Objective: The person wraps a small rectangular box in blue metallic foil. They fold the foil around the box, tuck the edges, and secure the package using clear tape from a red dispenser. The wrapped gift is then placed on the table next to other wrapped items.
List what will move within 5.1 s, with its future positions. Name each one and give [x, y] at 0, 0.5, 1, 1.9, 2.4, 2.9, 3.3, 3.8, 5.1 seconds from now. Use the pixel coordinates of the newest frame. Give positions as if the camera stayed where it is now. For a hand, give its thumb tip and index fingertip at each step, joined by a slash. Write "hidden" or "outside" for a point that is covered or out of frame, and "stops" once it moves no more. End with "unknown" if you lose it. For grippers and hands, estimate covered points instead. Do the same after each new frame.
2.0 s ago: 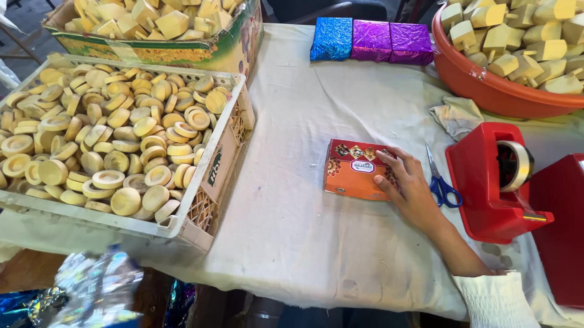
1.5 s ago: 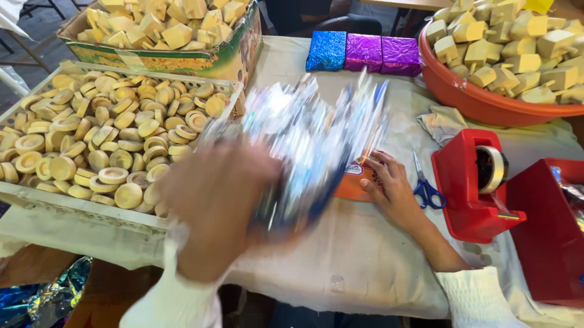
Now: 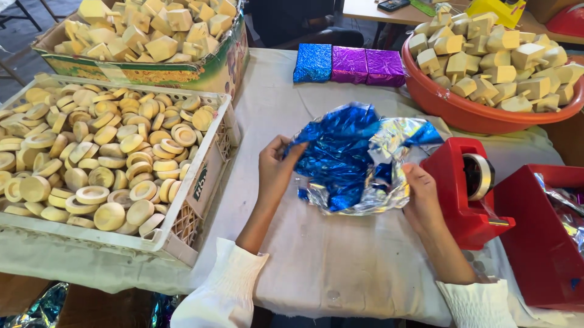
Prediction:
blue and silver foil sheet: [347, 159] [333, 159] [318, 169] [305, 182] [303, 183] [300, 189] [317, 198] [309, 181] [313, 184]
torn strip of blue and silver foil: hidden [375, 220] [372, 223] [358, 236] [358, 238] [360, 242] stops
left hand: [305, 143]/[296, 151] [299, 143]/[278, 128] [346, 182]/[358, 162] [346, 189]/[354, 175] [345, 188]/[355, 177] [352, 188]/[349, 187] [351, 191]/[351, 184] [356, 190]/[342, 188] [351, 200]/[358, 194]
right hand: [406, 168]/[396, 168] [381, 190]/[385, 173] [381, 190]/[373, 190] [364, 193]/[367, 184] [367, 192]/[370, 186] [371, 192]/[373, 185] [372, 196]/[369, 188] [365, 196]/[366, 187] [371, 196]/[368, 193]

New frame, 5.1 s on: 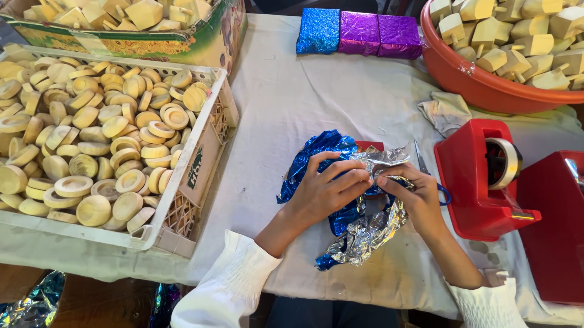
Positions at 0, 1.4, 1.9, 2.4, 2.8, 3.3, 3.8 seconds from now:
blue and silver foil sheet: [319, 169] [332, 190] [311, 202] [321, 207] [313, 189] [322, 191] [296, 190]
torn strip of blue and silver foil: [372, 230] [403, 204] [388, 224] [389, 221] [387, 225] [402, 213] [427, 230]
left hand: [361, 188]/[370, 182] [324, 150]/[315, 143] [355, 183]/[366, 173] [360, 184]/[367, 181] [362, 194]/[369, 194] [358, 187]/[370, 181] [387, 228]/[402, 178]
right hand: [382, 182]/[380, 178] [430, 156]/[422, 148] [391, 189]/[402, 160] [389, 179]/[393, 177] [389, 182]/[396, 174] [414, 166]/[426, 159] [440, 168]/[426, 155]

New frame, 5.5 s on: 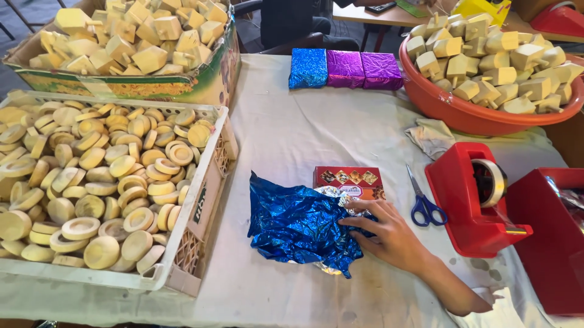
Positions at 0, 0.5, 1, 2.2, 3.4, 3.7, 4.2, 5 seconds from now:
blue and silver foil sheet: [301, 223] [301, 220] [359, 142] [365, 151] [357, 184] [354, 182] stops
right hand: [354, 236]/[342, 223] [354, 233]/[343, 220] [408, 167]/[403, 157] [408, 116]/[401, 107] [379, 140]/[377, 139] [385, 123]/[379, 118] [363, 145]/[368, 130] [378, 134]/[380, 124]

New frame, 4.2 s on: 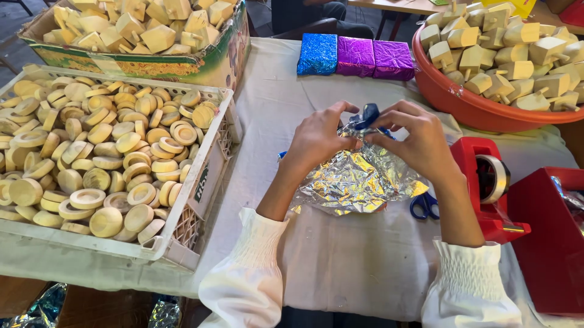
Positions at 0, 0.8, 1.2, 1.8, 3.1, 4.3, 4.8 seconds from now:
blue and silver foil sheet: [356, 173] [359, 174] [351, 170] [357, 165] [358, 189] [351, 175] [351, 176]
left hand: [362, 146]/[354, 109] [369, 144]/[354, 117] [363, 124]/[356, 106] [337, 125]/[326, 92] [367, 134]/[364, 132] [366, 118]/[350, 81] [364, 118]/[349, 84]
right hand: [370, 140]/[376, 124] [385, 128]/[388, 118] [379, 135]/[381, 126] [395, 125]/[392, 116] [376, 144]/[374, 114] [381, 116]/[386, 110] [379, 122]/[380, 114]

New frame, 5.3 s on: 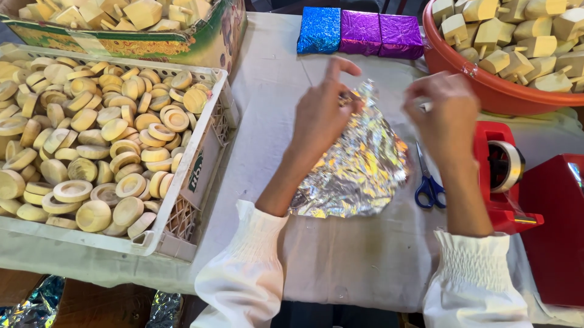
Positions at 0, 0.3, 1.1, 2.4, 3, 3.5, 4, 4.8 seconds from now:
blue and silver foil sheet: [356, 164] [350, 156] [350, 160] [386, 143] [386, 134] [364, 158] [370, 148] [375, 156]
left hand: [367, 104]/[354, 71] [359, 94]/[341, 62] [358, 100]/[346, 68] [375, 110]/[351, 105] [366, 98]/[360, 93] [367, 123]/[362, 105] [364, 99]/[364, 95] [368, 89]/[364, 85]
right hand: [410, 103]/[413, 93] [429, 95]/[428, 84] [427, 97]/[433, 93] [443, 88]/[441, 86] [454, 89]/[473, 47] [391, 124]/[390, 108] [418, 99]/[420, 90] [401, 115]/[403, 104]

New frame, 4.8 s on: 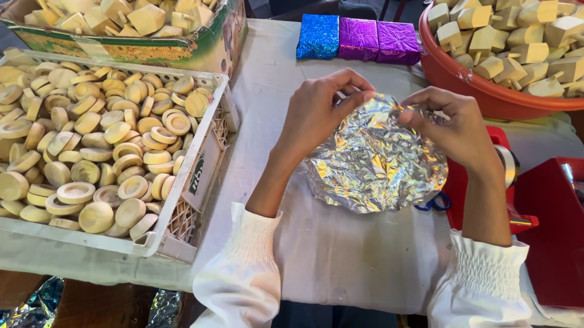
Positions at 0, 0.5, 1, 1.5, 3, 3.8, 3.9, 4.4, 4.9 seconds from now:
blue and silver foil sheet: [376, 157] [382, 145] [396, 145] [397, 118] [351, 144] [364, 149] [362, 163] [361, 167] [362, 155]
left hand: [369, 92]/[365, 88] [344, 89]/[339, 56] [367, 123]/[350, 59] [344, 88]/[287, 43] [359, 128]/[350, 48] [340, 131]/[341, 84] [351, 140]/[360, 93] [345, 95]/[331, 84] [341, 84]/[331, 51]
right hand: [401, 118]/[403, 107] [416, 110]/[421, 105] [435, 84]/[433, 75] [453, 72]/[452, 72] [410, 105]/[409, 85] [421, 87]/[478, 46] [399, 111]/[425, 60] [383, 133]/[386, 117] [399, 123]/[399, 119]

